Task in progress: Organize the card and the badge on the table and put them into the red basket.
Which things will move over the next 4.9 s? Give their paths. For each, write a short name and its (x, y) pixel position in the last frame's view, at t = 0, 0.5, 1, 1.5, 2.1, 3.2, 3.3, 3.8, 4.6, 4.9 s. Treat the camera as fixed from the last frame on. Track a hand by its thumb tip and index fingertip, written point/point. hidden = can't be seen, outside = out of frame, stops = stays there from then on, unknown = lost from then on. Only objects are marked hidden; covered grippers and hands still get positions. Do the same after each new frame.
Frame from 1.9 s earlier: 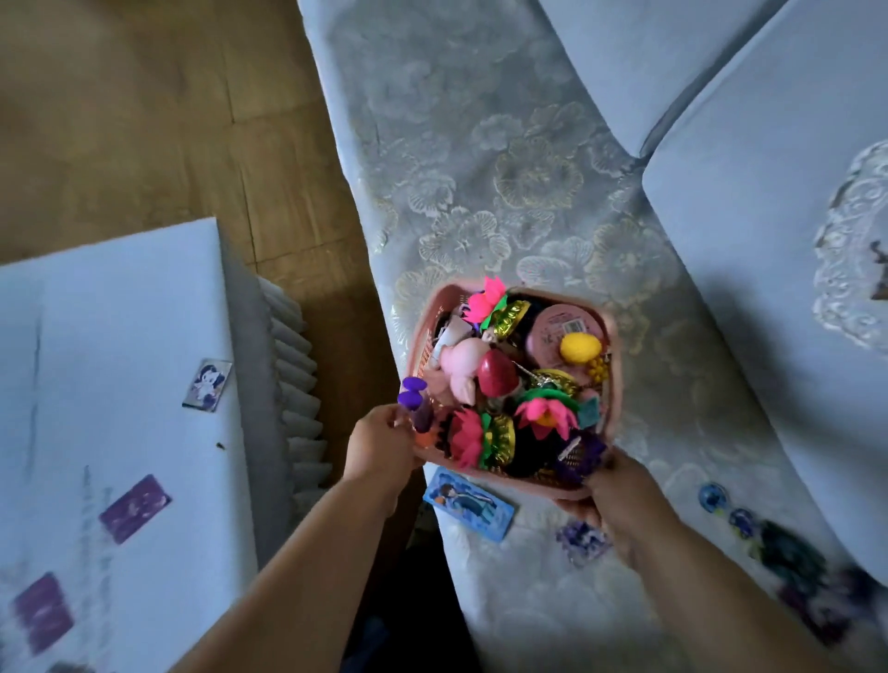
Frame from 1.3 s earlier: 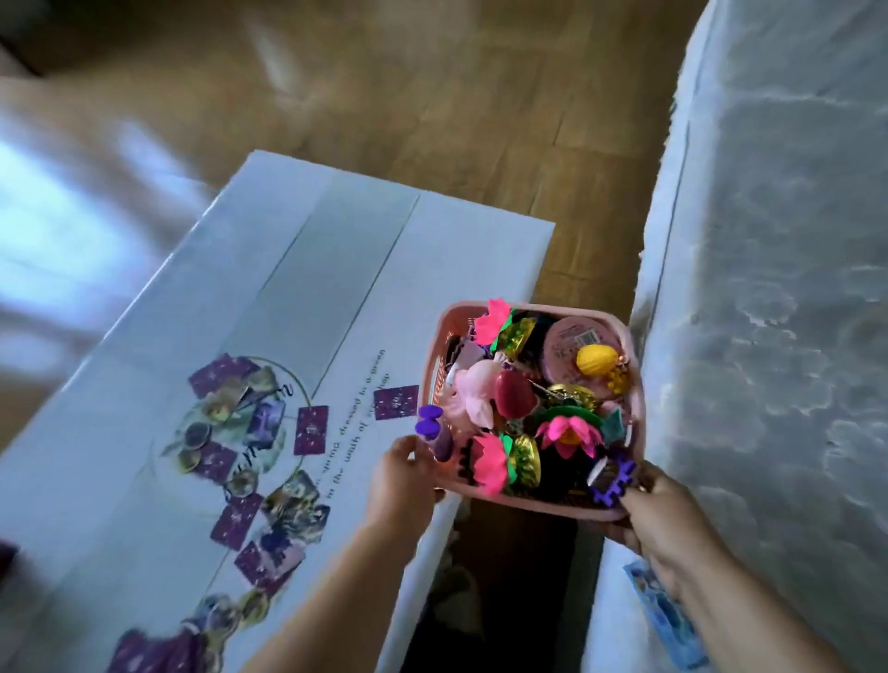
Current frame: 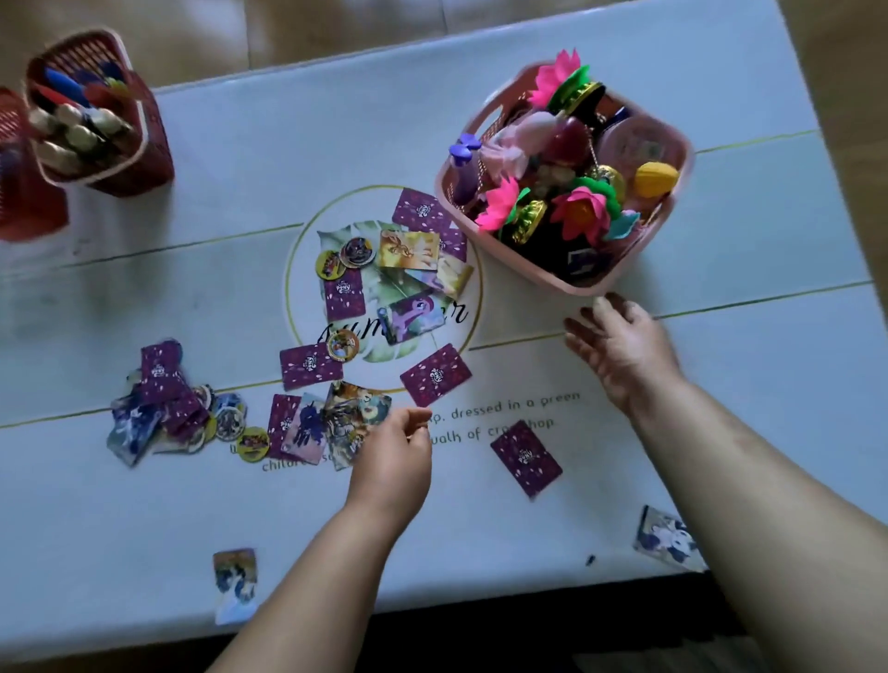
white cartoon character card: (669, 538) (649, 530) (457, 402) (460, 397) (459, 402) (456, 424) (456, 433) (406, 433) (320, 434) (298, 424)
purple-backed card: (526, 458) (528, 459) (452, 441) (461, 440) (448, 440) (435, 441) hidden hidden hidden hidden
purple-backed card: (436, 375) (436, 375) (436, 375) (436, 375) (436, 375) (445, 403) (449, 413) hidden hidden hidden
dark illustrated card: (355, 419) (355, 419) (355, 419) (355, 419) (360, 410) (300, 444) (281, 442) (256, 484) (201, 397) (269, 413)
left hand: (420, 423)/(433, 413) (486, 509)/(527, 472) (414, 464)/(437, 422) (449, 438)/(451, 404) (372, 450)/(366, 412) (273, 437)/(275, 430) (249, 441)/(254, 436) (221, 483)/(232, 470) (163, 396)/(163, 399) (243, 412)/(236, 407)
right hand: (594, 301)/(592, 299) (618, 559)/(662, 541) (569, 370)/(586, 338) (634, 312)/(626, 302) (514, 326)/(534, 298) (434, 430)/(472, 411) (434, 451)/(481, 428) (303, 425)/(255, 396) (298, 426)/(307, 420) (280, 420)/(281, 412)

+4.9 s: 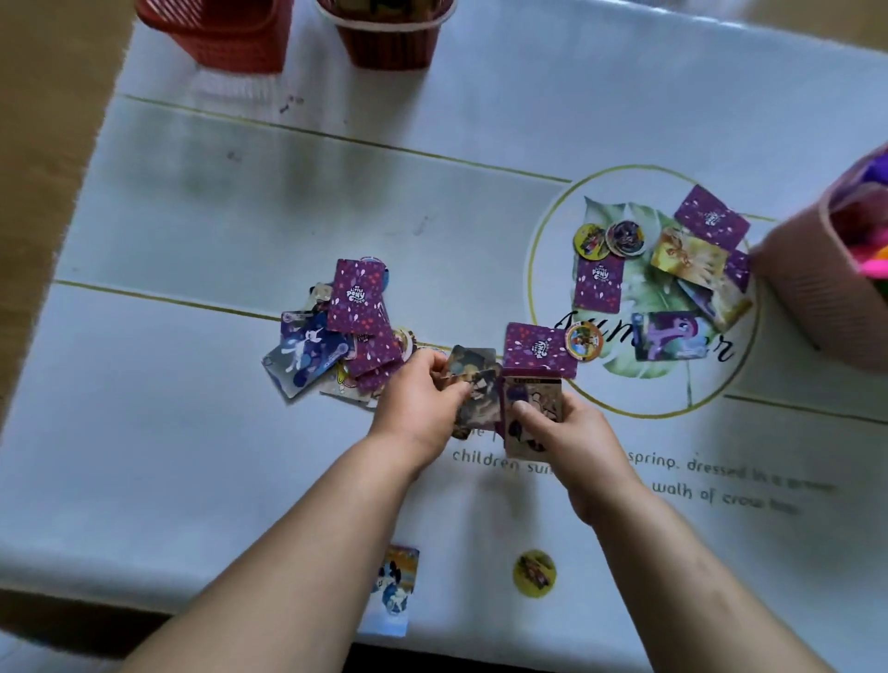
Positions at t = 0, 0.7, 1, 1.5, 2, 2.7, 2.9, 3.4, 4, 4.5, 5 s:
white cartoon character card: (533, 416) (529, 375) (608, 367) (579, 346) (581, 351) (632, 470) (654, 486) (615, 441) (571, 387) hidden hidden
dark illustrated card: (473, 386) (456, 313) (536, 350) hidden hidden hidden hidden hidden hidden hidden hidden
yellow pony card: (688, 258) (688, 258) (688, 258) (686, 251) (648, 353) (660, 392) (743, 372) (666, 406) (597, 363) (506, 341) (502, 338)
purple pony picture card: (670, 334) (670, 334) (670, 334) (670, 334) (642, 405) (685, 447) (672, 440) hidden hidden hidden hidden
purple-backed card: (598, 283) (598, 283) (598, 283) (598, 283) (598, 283) (598, 283) (598, 283) (598, 283) (598, 283) (598, 271) (683, 217)
left hand: (466, 378)/(455, 369) (456, 311)/(454, 307) (533, 335)/(546, 342) (575, 332)/(583, 332) (578, 337)/(583, 336) (622, 455)/(622, 436) (636, 472)/(634, 423) (606, 416)/(589, 404) (581, 351)/(584, 352) (516, 334)/(513, 332) (512, 331)/(509, 328)
right hand: (515, 405)/(512, 394) (551, 367)/(546, 340) (594, 348)/(595, 340) (671, 300)/(698, 240) (652, 354)/(699, 313) (662, 401)/(689, 377) (742, 382)/(752, 386) (692, 425)/(695, 412) (610, 367)/(602, 383) (575, 284)/(644, 276) (695, 266)/(736, 218)

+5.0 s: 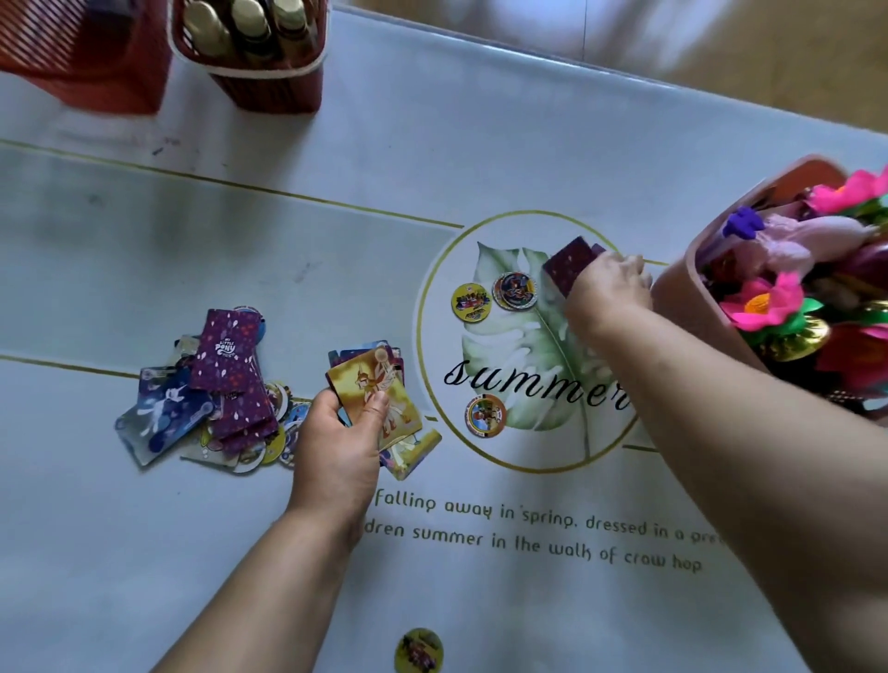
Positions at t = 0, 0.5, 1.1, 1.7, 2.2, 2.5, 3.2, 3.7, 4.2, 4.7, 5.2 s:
yellow pony card: (375, 395) (341, 430) (209, 539) hidden hidden hidden hidden hidden hidden hidden hidden
purple-backed card: (569, 264) (501, 393) (490, 399) hidden hidden hidden hidden hidden hidden hidden hidden
purple-backed card: (599, 257) (531, 362) (512, 438) hidden hidden hidden hidden hidden hidden hidden hidden
blue pony card: (162, 418) (162, 418) (162, 418) (162, 418) (198, 414) (211, 411) (106, 507) hidden hidden hidden hidden
small bunch of purple-backed cards: (232, 368) (232, 368) (232, 368) (218, 355) (252, 365) (309, 387) (168, 460) (25, 523) outside hidden hidden
stack of cartoon cards: hidden hidden hidden (66, 520) (22, 518) (22, 518) (22, 518) (29, 518) (42, 516) stops
pale card with purple pony: hidden hidden hidden hidden hidden hidden (158, 398) (209, 392) (126, 446) (33, 542) (49, 528)
card with yellow pink-haired pony: hidden hidden hidden hidden hidden hidden hidden hidden (177, 409) (219, 418) (230, 410)
left hand: (381, 390)/(380, 386) (354, 418)/(356, 412) (253, 503)/(253, 504) (65, 488)/(65, 505) (188, 431)/(155, 356) (196, 414)/(173, 386) (91, 502)/(105, 527) (38, 520)/outside (50, 491)/(115, 464) (36, 542)/(2, 515) (73, 570)/(66, 559)
right hand: (584, 313)/(623, 265) (507, 400)/(548, 348) (480, 421)/(527, 390) (177, 378)/(247, 388) (216, 386)/(261, 375) (295, 402)/(296, 392) (170, 471)/(152, 464) (202, 442)/(253, 367) (170, 472)/(156, 426) (251, 421)/(219, 382) (227, 405)/(218, 348)

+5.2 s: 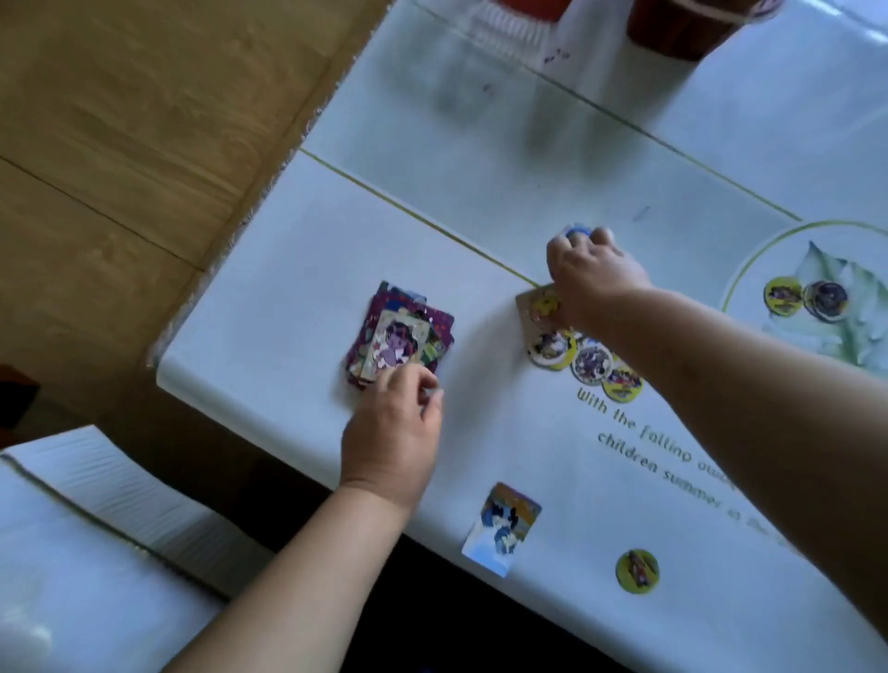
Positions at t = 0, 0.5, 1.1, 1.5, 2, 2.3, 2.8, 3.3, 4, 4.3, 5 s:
card with yellow pink-haired pony: (541, 311) (583, 436) (486, 382) (425, 349) stops
orange and light blue card: (501, 529) (519, 508) (444, 418) (394, 357) stops
orange round badge: (730, 401) (730, 401) (730, 401) (673, 372) hidden hidden hidden hidden hidden hidden hidden
bunch of round cartoon badges: (586, 361) (586, 361) (586, 361) (594, 357) (583, 348) (612, 370) (602, 399) (828, 296) (817, 297) (778, 312) (772, 559)
left hand: (438, 388)/(430, 377) (509, 508)/(508, 482) (438, 351)/(448, 299) (551, 373)/(584, 283) (562, 341)/(563, 307) (578, 270)/(584, 217) (592, 286)/(569, 262) (676, 349)/(672, 327) (646, 366)/(640, 349) (655, 438)/(650, 413) (579, 624)/(612, 593)
right hand: (547, 305)/(558, 255) (595, 449)/(588, 442) (606, 393)/(634, 366) (620, 387)/(671, 355) (578, 364)/(605, 330) (605, 375)/(623, 351) (612, 416)/(604, 374) (813, 304)/(856, 278) (806, 298)/(839, 283) (759, 321)/(791, 303) (739, 544)/(752, 535)

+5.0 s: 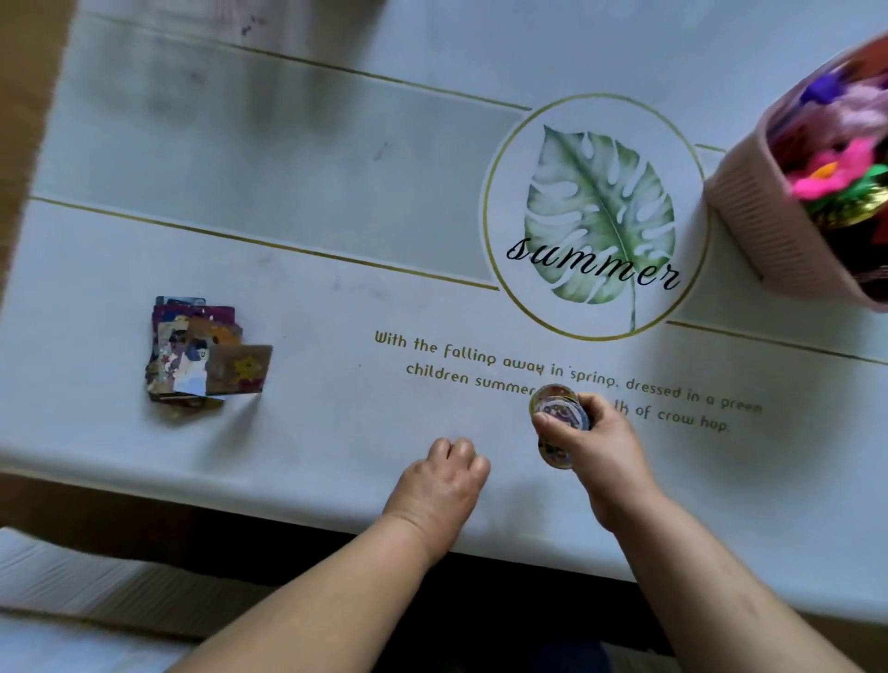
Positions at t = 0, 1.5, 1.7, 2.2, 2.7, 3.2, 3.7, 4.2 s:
bunch of round cartoon badges: (558, 420) (420, 415) (386, 398) (313, 370) (324, 362) (279, 439) (333, 577) (273, 664)
left hand: (440, 536)/(459, 499) (396, 414)/(410, 393) (356, 399)/(368, 379) (277, 362)/(306, 360) (282, 354)/(290, 338) (269, 413)/(299, 404) (295, 568)/(338, 523) outside/(263, 647)
right hand: (531, 418)/(550, 406) (410, 406)/(419, 383) (387, 387)/(387, 373) (281, 382)/(300, 325) (311, 364)/(316, 354) (274, 472)/(264, 400) (333, 649)/(277, 580) outside

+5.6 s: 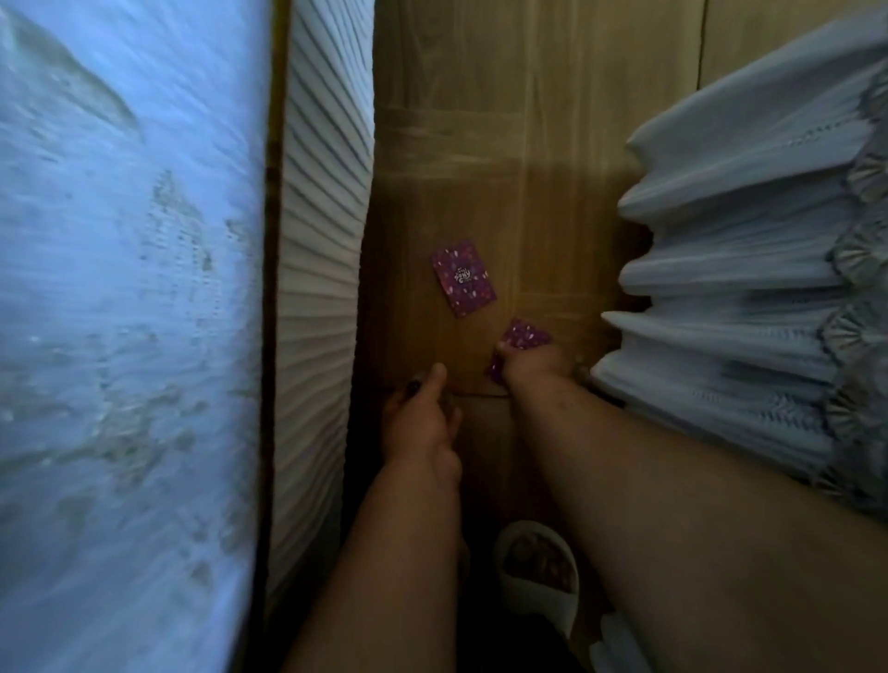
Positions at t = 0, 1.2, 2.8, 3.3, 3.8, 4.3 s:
bunch of round cartoon badges: (413, 389) (428, 366) hidden hidden hidden hidden
purple-backed card: (519, 347) (589, 267) hidden hidden hidden hidden
purple-backed card: (463, 278) (591, 261) hidden hidden hidden hidden
left hand: (443, 368)/(433, 371) (480, 337)/(480, 338) unknown
right hand: (485, 342)/(545, 359) (577, 285)/(604, 270) unknown

